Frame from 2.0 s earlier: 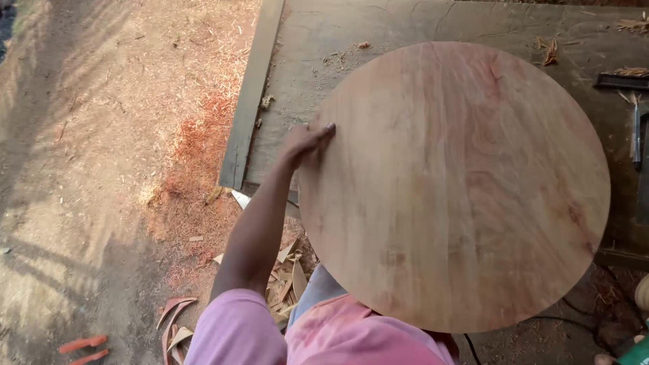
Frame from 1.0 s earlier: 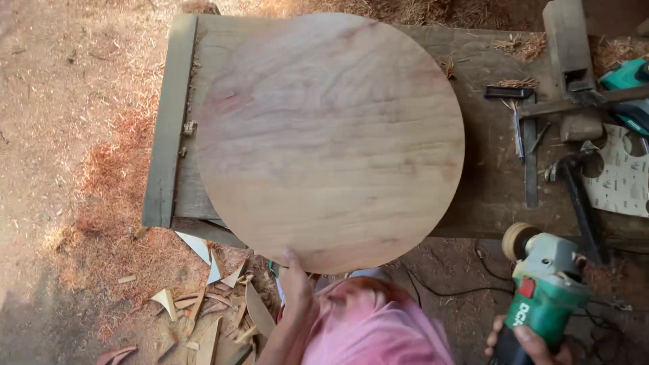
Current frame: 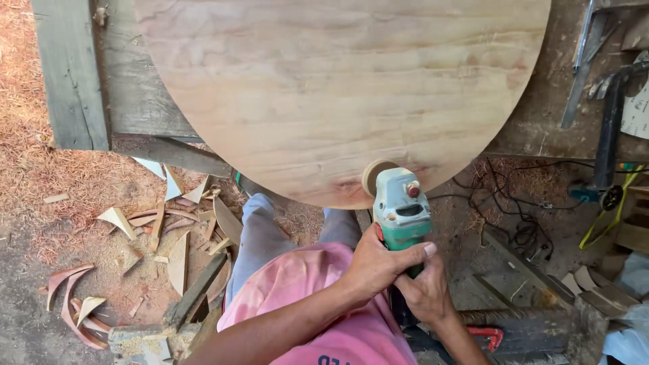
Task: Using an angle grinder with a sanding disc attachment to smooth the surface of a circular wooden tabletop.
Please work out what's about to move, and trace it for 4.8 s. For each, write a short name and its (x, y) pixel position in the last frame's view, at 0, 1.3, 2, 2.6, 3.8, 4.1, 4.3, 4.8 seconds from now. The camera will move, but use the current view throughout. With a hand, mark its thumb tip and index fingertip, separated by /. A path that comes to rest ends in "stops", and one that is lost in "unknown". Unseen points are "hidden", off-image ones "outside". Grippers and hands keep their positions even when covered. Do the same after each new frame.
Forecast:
green and silver angle grinder: (404, 231) (364, 244) (439, 224) (510, 210) (396, 261) (357, 250) (329, 236) (293, 220)
left hand: (429, 247)/(419, 228) (392, 258)/(387, 240) (472, 238)/(466, 225) (548, 226)/(538, 211) (421, 280)/(419, 266) (377, 267)/(376, 252) (349, 252)/(348, 233) (322, 231)/(318, 209)
right hand: (390, 268)/(392, 245) (363, 280)/(366, 243) (433, 262)/(435, 228) (486, 247)/(487, 229) (387, 293)/(392, 260) (344, 287)/(352, 255) (316, 272)/(326, 241) (285, 255)/(297, 217)

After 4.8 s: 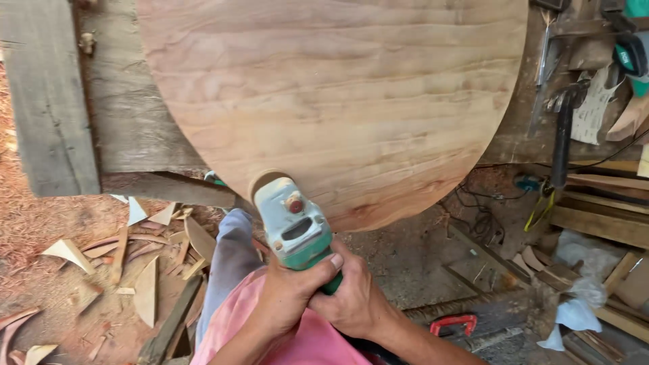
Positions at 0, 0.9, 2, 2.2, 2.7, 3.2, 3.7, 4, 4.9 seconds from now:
green and silver angle grinder: (304, 250) (434, 220) (496, 184) (508, 178) (456, 206) (403, 223) (331, 246) (394, 229) (470, 214)
left hand: (336, 259)/(326, 235) (463, 232)/(454, 217) (531, 192)/(517, 184) (538, 191)/(522, 181) (487, 217)/(479, 205) (429, 234)/(418, 214) (366, 250)/(351, 225) (420, 236)/(409, 218) (499, 223)/(489, 209)
right hand: (303, 288)/(307, 246) (426, 254)/(423, 231) (479, 218)/(473, 201) (485, 210)/(484, 195) (444, 237)/(440, 216) (398, 251)/(399, 212) (352, 273)/(350, 226) (399, 255)/(392, 219) (461, 245)/(455, 218)

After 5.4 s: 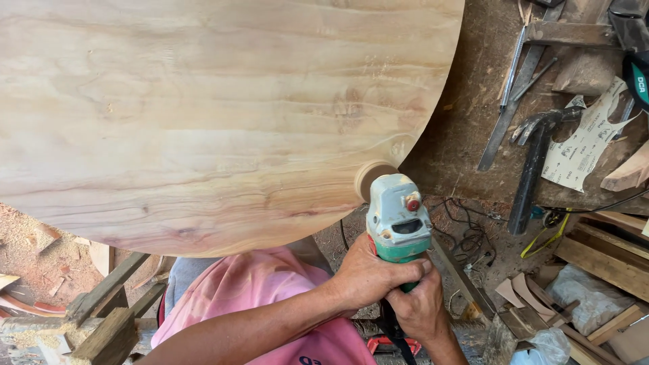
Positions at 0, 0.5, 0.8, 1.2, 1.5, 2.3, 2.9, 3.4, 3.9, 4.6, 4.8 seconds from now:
green and silver angle grinder: (403, 246) (447, 234) (433, 223) (373, 218) (301, 214) (126, 225) (229, 244) (312, 229) (344, 224) (400, 217) (417, 216)
left hand: (424, 269)/(422, 248) (470, 259)/(464, 233) (456, 249)/(451, 223) (386, 239)/(386, 211) (300, 233)/(307, 209) (130, 235)/(144, 214) (247, 253)/(252, 233) (324, 244)/(326, 228) (360, 240)/(360, 225) (421, 234)/(416, 217) (437, 233)/(430, 213)
right hand: (379, 280)/(386, 256) (419, 264)/(425, 248) (405, 258)/(410, 238) (353, 253)/(360, 226) (289, 252)/(299, 227) (126, 262)/(141, 226) (210, 279)/(226, 237) (295, 266)/(308, 233) (327, 262)/(338, 235) (371, 250)/(380, 228) (388, 249)/(398, 228)

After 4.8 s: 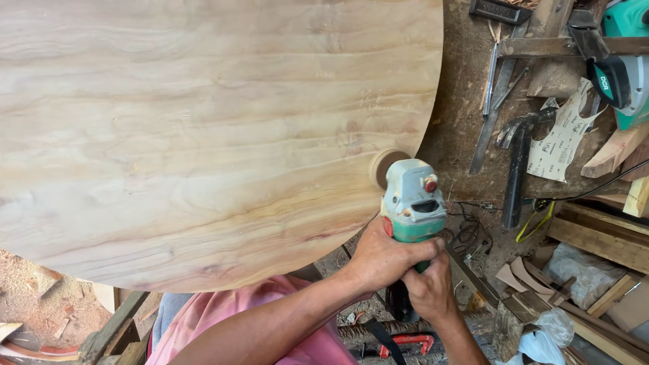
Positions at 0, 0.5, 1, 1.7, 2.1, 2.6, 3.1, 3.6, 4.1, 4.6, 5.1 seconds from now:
green and silver angle grinder: (418, 228) (402, 242) (307, 268) (165, 291) (114, 278) (264, 233) (340, 216) (410, 207) (446, 200) (457, 214) (372, 234)
left hand: (439, 245)/(430, 225) (418, 262)/(414, 239) (320, 284)/(318, 261) (166, 307)/(173, 279) (146, 283)/(155, 257) (277, 245)/(279, 233) (363, 229)/(360, 222) (437, 225)/(431, 215) (473, 220)/(462, 208) (478, 238)/(470, 223) (395, 251)/(390, 235)
right hand: (395, 262)/(401, 239) (379, 272)/(386, 249) (295, 301)/(301, 273) (167, 327)/(182, 289) (105, 320)/(128, 268) (253, 274)/(267, 243) (327, 257)/(333, 237) (387, 249)/(394, 225) (419, 237)/(421, 214) (427, 245)/(432, 222) (357, 273)/(361, 248)

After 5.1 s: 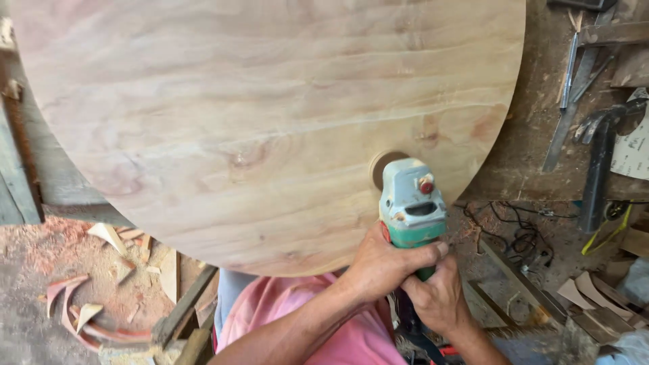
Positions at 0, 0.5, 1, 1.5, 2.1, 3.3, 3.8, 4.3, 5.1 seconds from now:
green and silver angle grinder: (417, 232) (333, 248) (220, 244) (212, 243) (295, 229) (424, 203) (466, 201) (518, 192) (489, 165)
left hand: (442, 249)/(436, 233) (356, 264)/(355, 247) (222, 255)/(228, 240) (214, 250)/(220, 228) (305, 237)/(306, 227) (451, 213)/(444, 204) (499, 210)/(491, 200) (555, 206)/(538, 194) (524, 173)/(510, 163)
right hand: (399, 268)/(403, 245) (322, 284)/(327, 259) (215, 279)/(235, 248) (207, 277)/(220, 241) (288, 265)/(300, 237) (405, 242)/(413, 227) (442, 237)/(448, 211) (487, 228)/(486, 210) (460, 205)/(460, 187)

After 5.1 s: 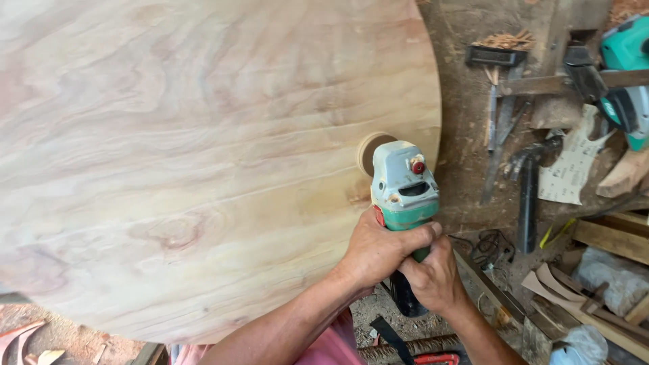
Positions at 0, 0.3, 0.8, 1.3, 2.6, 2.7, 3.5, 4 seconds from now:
green and silver angle grinder: (411, 213) (343, 221) (198, 252) (41, 295) (259, 262) (267, 261) (391, 226) (417, 220)
left hand: (434, 227)/(426, 214) (357, 237)/(356, 224) (200, 266)/(210, 246) (57, 302)/(76, 272) (268, 280)/(273, 263) (277, 279)/(281, 262) (414, 247)/(407, 232) (442, 242)/(434, 225)
right hand: (390, 251)/(394, 228) (333, 260)/(339, 239) (202, 295)/(215, 261) (33, 343)/(54, 291) (251, 303)/(267, 266) (260, 302)/(273, 266) (368, 270)/(374, 246) (395, 260)/(401, 232)

